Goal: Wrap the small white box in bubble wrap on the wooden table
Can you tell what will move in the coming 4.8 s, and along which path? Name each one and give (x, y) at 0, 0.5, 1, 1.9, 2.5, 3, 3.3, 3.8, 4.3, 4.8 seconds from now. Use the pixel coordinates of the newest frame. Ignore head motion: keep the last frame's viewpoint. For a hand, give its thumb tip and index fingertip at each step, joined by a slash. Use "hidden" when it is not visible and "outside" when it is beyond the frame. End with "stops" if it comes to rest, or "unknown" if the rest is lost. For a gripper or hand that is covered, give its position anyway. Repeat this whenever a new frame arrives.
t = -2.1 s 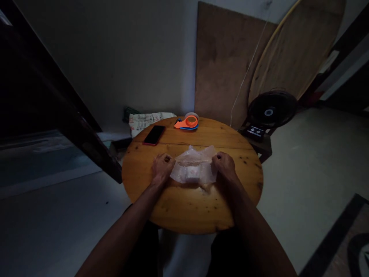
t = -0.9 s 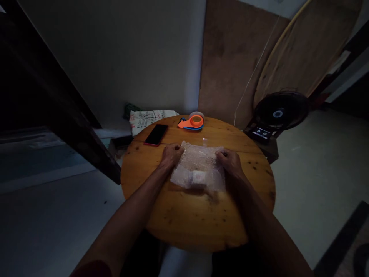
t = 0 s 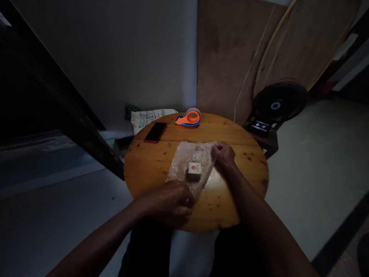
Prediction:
bubble wrap sheet: (190, 165) (194, 173) (192, 175) (193, 173) (193, 173) (193, 173) (194, 173) (194, 170) (192, 170) (191, 169)
small white box: (194, 170) (194, 170) (194, 170) (199, 170) (235, 163) stops
left hand: (189, 209)/(188, 211) (204, 203)/(204, 208) (203, 205)/(208, 202) (197, 192)/(192, 159) (204, 199)/(200, 173) (202, 196)/(199, 171) (194, 173)/(196, 161) (198, 176)/(193, 159) (197, 175)/(191, 156) (185, 164)/(183, 153)
right hand: (215, 147)/(215, 148) (215, 148)/(215, 148) (212, 155)/(206, 155) (202, 177)/(202, 166) (238, 167)/(243, 161) (199, 166)/(196, 161) (208, 162)/(206, 157) (207, 158)/(204, 153) (200, 161)/(202, 154) (202, 161)/(204, 154)

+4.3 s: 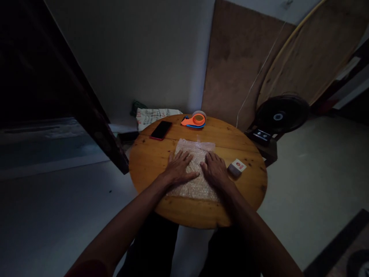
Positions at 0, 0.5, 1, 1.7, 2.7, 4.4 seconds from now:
small white box: (238, 168) (238, 168) (238, 168) (238, 168) (185, 161) (194, 169)
left hand: (199, 175)/(194, 156) (188, 163)/(186, 153) (199, 187)/(200, 166) (199, 192)/(200, 168) unknown
right hand: (202, 162)/(205, 155) (205, 162)/(207, 156) (205, 161)/(207, 158) (214, 161)/(213, 155) (182, 159)/(185, 161) (198, 176)/(196, 162)

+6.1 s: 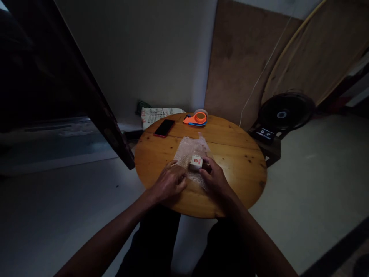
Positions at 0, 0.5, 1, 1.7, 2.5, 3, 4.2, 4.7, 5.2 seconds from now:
bubble wrap sheet: (193, 161) (193, 154) (192, 152) (193, 154) (192, 155) (192, 156) (189, 157) (189, 157) (196, 156)
left hand: (184, 178)/(186, 180) (187, 162)/(188, 164) (194, 163)/(195, 161) (194, 163)/(192, 164) (195, 163)/(192, 164) (195, 163)/(195, 159) (177, 160)/(170, 155) (182, 160)/(178, 162) (190, 158)/(190, 161)
right hand: (200, 170)/(200, 157) (203, 169)/(204, 162) (204, 163)/(203, 164) (203, 163)/(204, 167) (204, 162)/(206, 166) (204, 163)/(206, 160) (195, 170)/(191, 165) stops

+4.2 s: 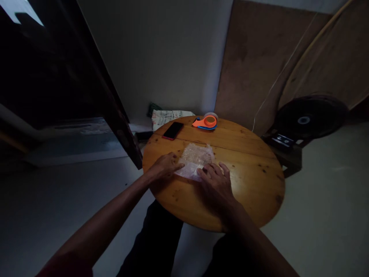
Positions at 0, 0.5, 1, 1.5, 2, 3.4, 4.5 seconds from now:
bubble wrap sheet: (196, 162) (196, 162) (203, 162) (206, 166) (205, 164) (201, 160) (201, 162)
small white box: (198, 172) (198, 172) (200, 172) (207, 176) (207, 175) hidden hidden
left hand: (183, 165)/(177, 158) (189, 165)/(184, 166) (198, 164)/(197, 167) (202, 173)/(202, 172) (202, 171)/(204, 172) (202, 173)/(205, 174) (200, 171)/(198, 172)
right hand: (202, 177)/(198, 171) (202, 176)/(197, 171) (203, 174)/(198, 171) (218, 171)/(214, 167) (214, 172)/(219, 163) (204, 164)/(206, 158) (210, 176)/(204, 156)

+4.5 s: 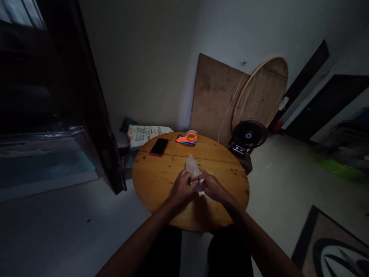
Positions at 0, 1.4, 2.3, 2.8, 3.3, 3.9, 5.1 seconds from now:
bubble wrap sheet: (194, 173) (193, 176) (193, 172) (193, 172) (193, 171) (195, 171) (195, 186)
right hand: (203, 184)/(196, 168) (198, 157)/(195, 155) (192, 165)/(194, 166) (195, 165)/(199, 170) (194, 166)/(195, 168) (197, 168)/(195, 166) (202, 187)/(196, 185)

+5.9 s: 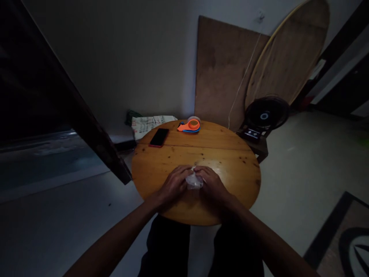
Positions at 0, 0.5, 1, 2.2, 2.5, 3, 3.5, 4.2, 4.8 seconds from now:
bubble wrap sheet: (194, 179) (196, 173) stops
small white box: (194, 182) (197, 178) (197, 176) (196, 174) stops
left hand: (188, 181)/(196, 174) (196, 167)/(198, 166) (197, 163)/(196, 163) (196, 171)/(198, 167) (197, 167)/(200, 167) (198, 166)/(200, 166) (198, 165)/(199, 165) (198, 167)/(196, 163) (196, 168)/(195, 162)
right hand: (200, 179)/(193, 177) (201, 169)/(197, 165) (199, 172)/(203, 160) (200, 173)/(196, 168) (199, 168)/(196, 168) (201, 167)/(197, 165) (199, 176)/(196, 170) stops

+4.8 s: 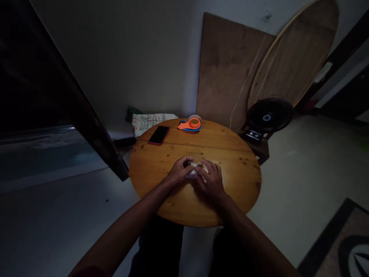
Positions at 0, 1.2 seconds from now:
left hand: (194, 167)/(194, 160) (180, 158)/(180, 155)
right hand: (197, 175)/(195, 169) (216, 163)/(211, 161)

